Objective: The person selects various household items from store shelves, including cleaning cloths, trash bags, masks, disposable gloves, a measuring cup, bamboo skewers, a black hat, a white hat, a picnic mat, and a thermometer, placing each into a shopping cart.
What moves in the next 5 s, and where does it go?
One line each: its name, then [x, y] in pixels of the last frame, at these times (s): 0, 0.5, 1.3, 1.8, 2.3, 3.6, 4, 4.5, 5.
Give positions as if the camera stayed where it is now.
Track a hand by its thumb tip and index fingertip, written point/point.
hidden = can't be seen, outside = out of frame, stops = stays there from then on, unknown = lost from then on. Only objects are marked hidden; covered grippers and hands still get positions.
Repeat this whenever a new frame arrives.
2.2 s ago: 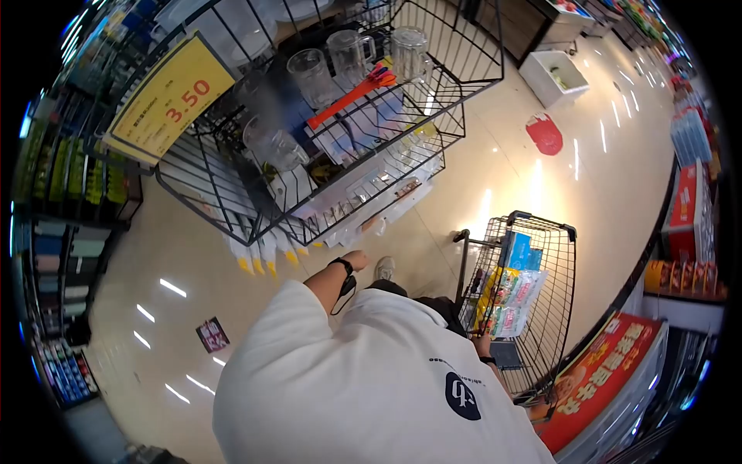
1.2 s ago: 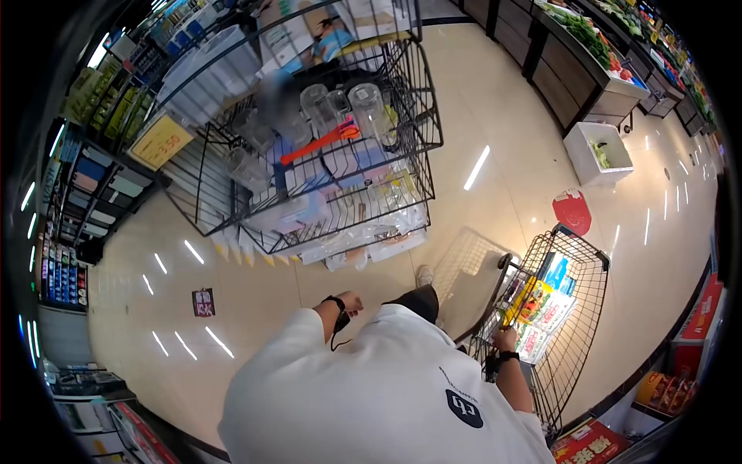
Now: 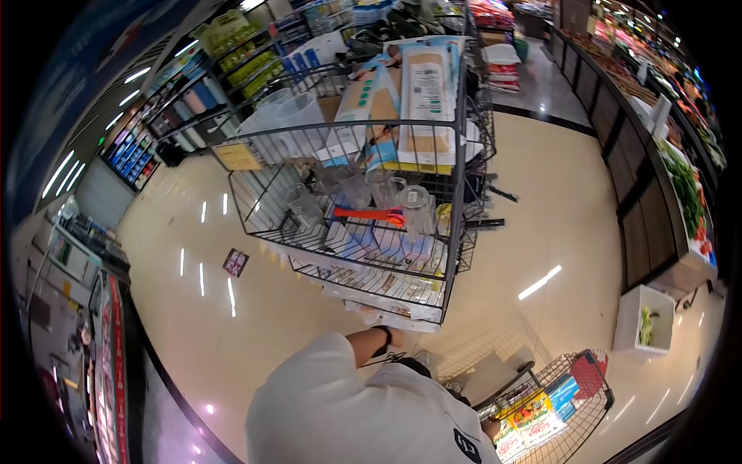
wire shopping cart: [543, 412] [538, 401] [300, 345] [300, 345] [300, 345] [300, 345] [300, 345] [300, 345] [473, 441]
clear plastic measuring cup: [297, 121] [297, 121] [297, 121] [303, 125] [301, 78] [504, 404] [507, 413] hidden hidden
left hand: [401, 347]/[395, 345] [355, 363]/[353, 369] [281, 292]/[285, 291] [261, 127]/[264, 104] [270, 100]/[266, 61] [496, 413]/[521, 395] [510, 414]/[518, 405] [514, 402]/[515, 399] [339, 365]/[340, 364]
right hand: [485, 417]/[489, 418] [480, 412]/[485, 412] [471, 268]/[473, 260] [292, 118]/[303, 94] [275, 94]/[292, 54] [502, 424]/[506, 420] [500, 420]/[508, 425] [497, 429]/[499, 432] [452, 413]/[452, 412]

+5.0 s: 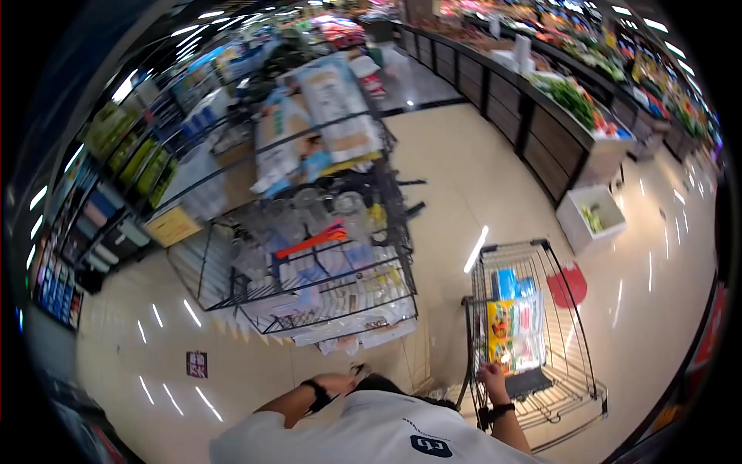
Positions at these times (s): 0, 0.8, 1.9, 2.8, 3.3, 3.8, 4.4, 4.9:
wire shopping cart: [527, 336] [484, 305] stops
pack of bamboo skewers: [278, 145] [278, 145] [278, 145] [278, 145] [278, 141] [271, 119] [229, 97] [232, 113]

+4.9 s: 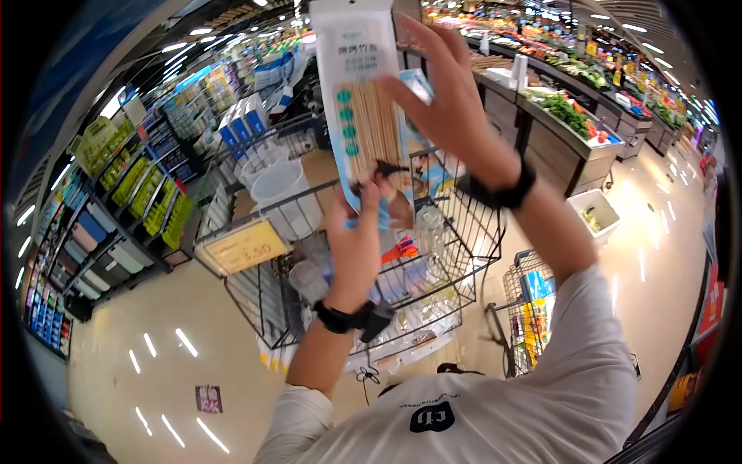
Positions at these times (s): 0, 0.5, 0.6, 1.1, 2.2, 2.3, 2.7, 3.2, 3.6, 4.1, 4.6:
wire shopping cart: [531, 307] [531, 307] [531, 307] [531, 307] [531, 307] [584, 305] [576, 304] [565, 294] [559, 278] [553, 267] [557, 206]
pack of bamboo skewers: [365, 114] [568, 167] [582, 193] [591, 300] [535, 290] stops
left hand: [373, 183]/[379, 173] [559, 228]/[558, 220] [582, 250]/[580, 244] [584, 302]/[582, 297] [538, 279]/[540, 278] [529, 287]/[535, 285] [527, 303]/[534, 296] [509, 309]/[518, 295] [432, 356]/[431, 354] [405, 339]/[400, 337] [383, 94]/[378, 93]
right hand: [389, 87]/[411, 40] [583, 205]/[576, 201] [602, 231]/[595, 227] [594, 303]/[591, 303] [535, 316]/[542, 312] [533, 334]/[540, 326] [532, 344]/[532, 340] [531, 339]/[532, 339] [535, 313]/[534, 310] [535, 294]/[538, 284] [436, 79]/[430, 80]

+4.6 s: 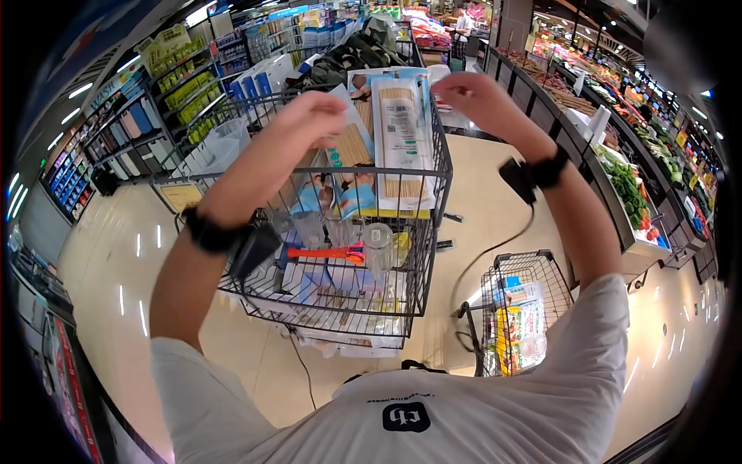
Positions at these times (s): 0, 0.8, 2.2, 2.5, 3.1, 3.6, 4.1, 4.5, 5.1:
wire shopping cart: [522, 316] [522, 316] [522, 316] [522, 316] [522, 316] [554, 318] [555, 318] [588, 290] [585, 309]
pack of bamboo skewers: [401, 142] [392, 89] [601, 281] [590, 287] [535, 286] [550, 267] stops
left hand: [339, 122]/[343, 113] [390, 87]/[387, 78] [581, 299]/[577, 294] [570, 288]/[568, 282] [526, 288]/[517, 287] [510, 282]/[509, 280] [509, 281]/[506, 280] [515, 288]/[517, 282] [409, 362]/[403, 367]
right hand: [445, 99]/[440, 95] [408, 67]/[401, 74] [600, 297]/[597, 287] [584, 294]/[580, 293] [523, 295]/[522, 300] [572, 361]/[580, 360] [542, 425]/[543, 430] [561, 405]/[568, 406] [566, 385]/[570, 385]

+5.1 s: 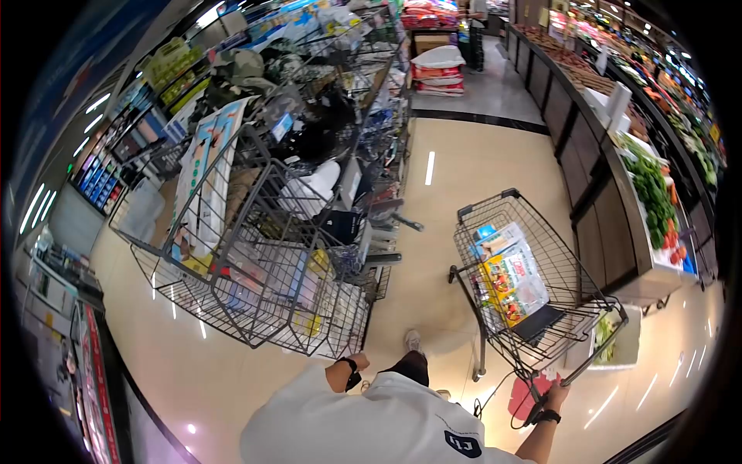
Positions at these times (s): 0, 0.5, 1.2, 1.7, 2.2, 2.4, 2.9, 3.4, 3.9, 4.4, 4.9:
wire shopping cart: [527, 290] [519, 235] [521, 179] [510, 147] [474, 110] stops
black baseball cap: [330, 114] [330, 114] [330, 114] [330, 114] [330, 114] [330, 114] [330, 114] [335, 110] [349, 107] [381, 90] [453, 97]
left hand: [367, 364]/[362, 369] [374, 337]/[369, 341] [390, 333]/[391, 340] [419, 283]/[421, 287] [398, 245]/[396, 249] [394, 215]/[390, 217] [370, 131]/[363, 129] [342, 113]/[345, 116] [357, 120]/[346, 123] [384, 113]/[368, 104] [443, 99]/[435, 98]
right hand: [555, 380]/[561, 379] [570, 312]/[583, 311] [518, 242]/[520, 241] [517, 207]/[519, 207] [478, 164]/[475, 157] [419, 127]/[413, 125] [364, 89]/[359, 88] [351, 113]/[346, 114] [366, 99]/[355, 91] [396, 91]/[388, 93] [469, 106]/[465, 108]

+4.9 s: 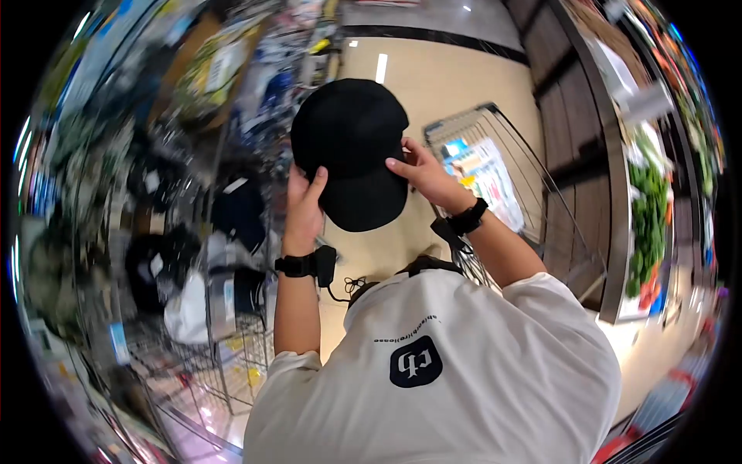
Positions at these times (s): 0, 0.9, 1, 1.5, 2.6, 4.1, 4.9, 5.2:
black baseball cap: [351, 151] [514, 179] [510, 176] [500, 166] stops
white baseball cap: [189, 311] [189, 311] [189, 311] [189, 311] [189, 311] [167, 312] [221, 161] [411, 82]
left hand: [325, 167]/[314, 144] [497, 177]/[497, 161] [493, 176]/[493, 160] [477, 166]/[473, 161] [322, 330]/[322, 328] [186, 347]/[172, 347] [223, 198]/[199, 189] [402, 108]/[388, 91]
right hand: [393, 161]/[387, 146] [508, 194]/[517, 201] [503, 191]/[515, 198] [497, 198]/[500, 198] [332, 216]/[327, 211] [164, 268]/[164, 271] [279, 175]/[280, 127] [432, 112]/[423, 107]

